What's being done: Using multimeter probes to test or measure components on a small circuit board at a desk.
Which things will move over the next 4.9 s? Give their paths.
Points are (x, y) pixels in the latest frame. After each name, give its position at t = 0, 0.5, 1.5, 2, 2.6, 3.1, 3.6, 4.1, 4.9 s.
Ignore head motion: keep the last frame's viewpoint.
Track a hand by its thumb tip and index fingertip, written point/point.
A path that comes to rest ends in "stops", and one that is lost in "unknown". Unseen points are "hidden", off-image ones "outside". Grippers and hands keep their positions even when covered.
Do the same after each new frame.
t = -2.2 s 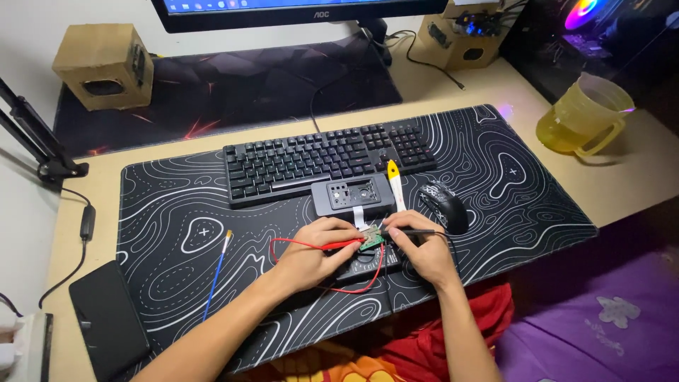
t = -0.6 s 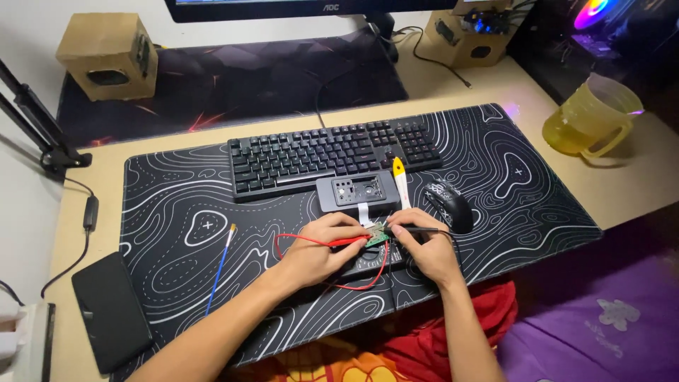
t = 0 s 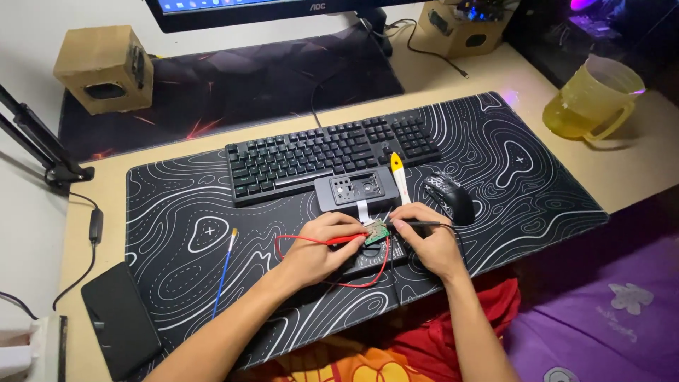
black multimeter probe: (422, 224) (420, 225) (422, 224) (422, 222) (422, 224) (422, 224) (421, 227) (425, 219) (435, 217)
right hand: (393, 220)/(391, 222) (390, 222)/(387, 219) (392, 222)/(389, 221) (392, 220)/(390, 220) (393, 221)/(391, 222) (393, 221)/(390, 221) (391, 222)/(388, 222) (414, 203)/(405, 190) (417, 208)/(416, 192)

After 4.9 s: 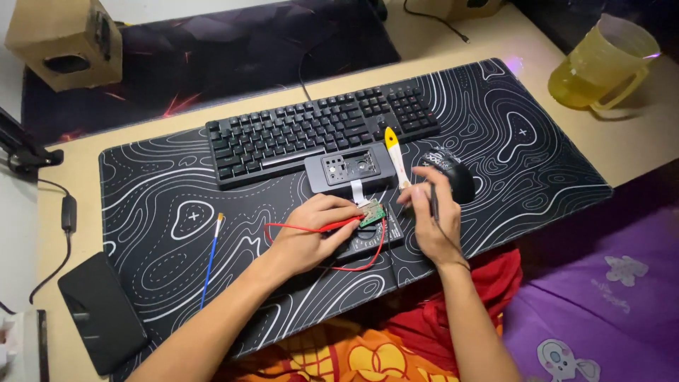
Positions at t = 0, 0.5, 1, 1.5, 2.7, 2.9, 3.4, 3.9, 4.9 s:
black multimeter probe: (433, 198) (419, 210) (410, 202) stops
right hand: (414, 190)/(413, 172) (389, 205)/(387, 201) (388, 209)/(384, 199) (386, 207)/(384, 201) stops

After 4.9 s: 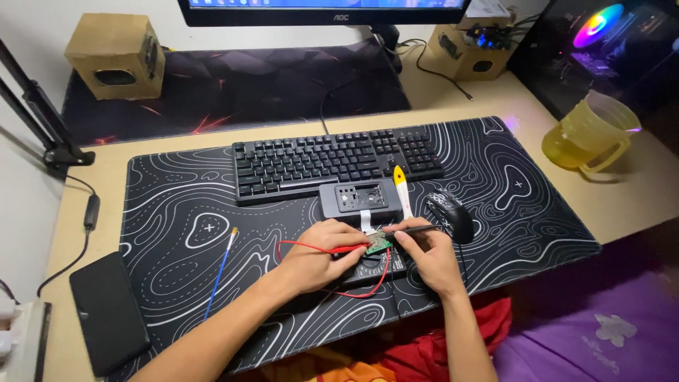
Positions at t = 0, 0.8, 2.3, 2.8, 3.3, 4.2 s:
black multimeter probe: (418, 229) (459, 226) (449, 224) (463, 222) (420, 232) (423, 231)
right hand: (396, 233)/(392, 230) (454, 208)/(442, 201) (431, 220)/(436, 201) (448, 214)/(458, 194) (402, 227)/(392, 230) (403, 229)/(398, 228)

